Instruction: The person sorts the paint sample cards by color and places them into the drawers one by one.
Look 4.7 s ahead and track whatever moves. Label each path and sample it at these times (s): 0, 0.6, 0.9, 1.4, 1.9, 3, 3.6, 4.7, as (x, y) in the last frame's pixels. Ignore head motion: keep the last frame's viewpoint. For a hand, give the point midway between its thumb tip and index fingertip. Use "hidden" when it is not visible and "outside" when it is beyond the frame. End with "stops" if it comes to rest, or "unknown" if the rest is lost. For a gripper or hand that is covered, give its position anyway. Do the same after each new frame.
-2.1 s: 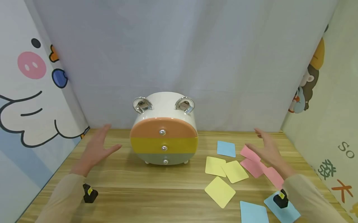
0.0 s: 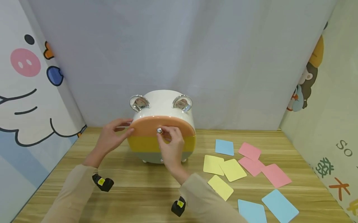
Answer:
orange drawer with silver knob: (160, 127) (160, 127) (160, 127) (160, 129) (159, 135) (159, 143) stops
right hand: (158, 129) (157, 129) (157, 129) (157, 132) (156, 142) (155, 154) (160, 155) (219, 179)

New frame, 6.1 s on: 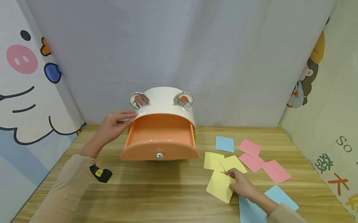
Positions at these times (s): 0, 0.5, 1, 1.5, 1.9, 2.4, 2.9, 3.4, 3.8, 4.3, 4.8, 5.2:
yellow paint sample card: (220, 186) (229, 170) (227, 143) (211, 122) (187, 123) (163, 129) (153, 134) (152, 135) stops
right hand: (224, 177) (231, 160) (229, 135) (214, 114) (192, 114) (169, 121) (159, 129) (159, 131) (161, 127) (184, 117) (223, 138) (225, 162)

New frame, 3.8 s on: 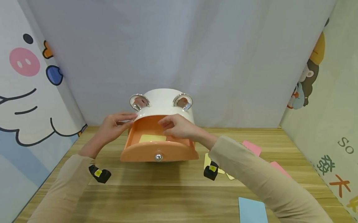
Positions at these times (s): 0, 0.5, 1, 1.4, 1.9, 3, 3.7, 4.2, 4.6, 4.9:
yellow paint sample card: (230, 177) (230, 177) (230, 177) (230, 177) (230, 166) (233, 167) (234, 135) (210, 116) (185, 121) (173, 128)
right hand: (160, 128) (183, 119) (223, 139) (225, 163) (227, 164) (231, 155) (234, 125) (214, 107) (190, 110) (180, 117)

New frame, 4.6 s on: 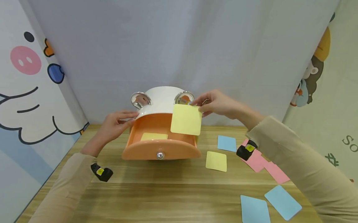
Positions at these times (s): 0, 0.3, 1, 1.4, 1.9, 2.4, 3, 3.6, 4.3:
yellow paint sample card: (186, 120) (175, 127) (161, 133) (159, 135) (157, 136) stops
right hand: (192, 109) (181, 115) (168, 126) (167, 129) (172, 128) (204, 117) (216, 149) (214, 157) (216, 154)

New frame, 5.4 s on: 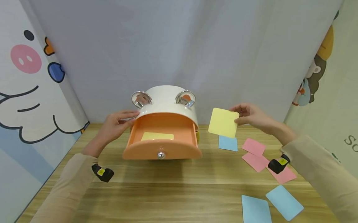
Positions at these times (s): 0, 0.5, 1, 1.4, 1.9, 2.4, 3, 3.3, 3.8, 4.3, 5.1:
orange drawer with silver knob: (162, 142) (162, 142) (162, 142) (162, 142) (162, 142) (162, 142) (162, 142) (162, 142) (162, 142) (161, 141) (162, 129)
yellow paint sample card: (223, 123) (204, 119) (183, 130) (178, 132) (179, 133) (180, 136) (180, 136) (180, 136) (180, 136) (180, 136) hidden
right hand: (226, 117) (208, 112) (188, 122) (183, 128) (184, 127) (191, 120) (188, 142) (176, 154) (162, 157) (159, 153) (160, 134)

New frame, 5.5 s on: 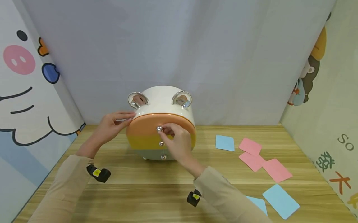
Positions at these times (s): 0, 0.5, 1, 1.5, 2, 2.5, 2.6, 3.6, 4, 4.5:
right hand: (159, 129) (159, 127) (163, 137) (163, 143) (160, 142) (159, 142) (159, 142) (159, 147) (158, 151) (158, 151)

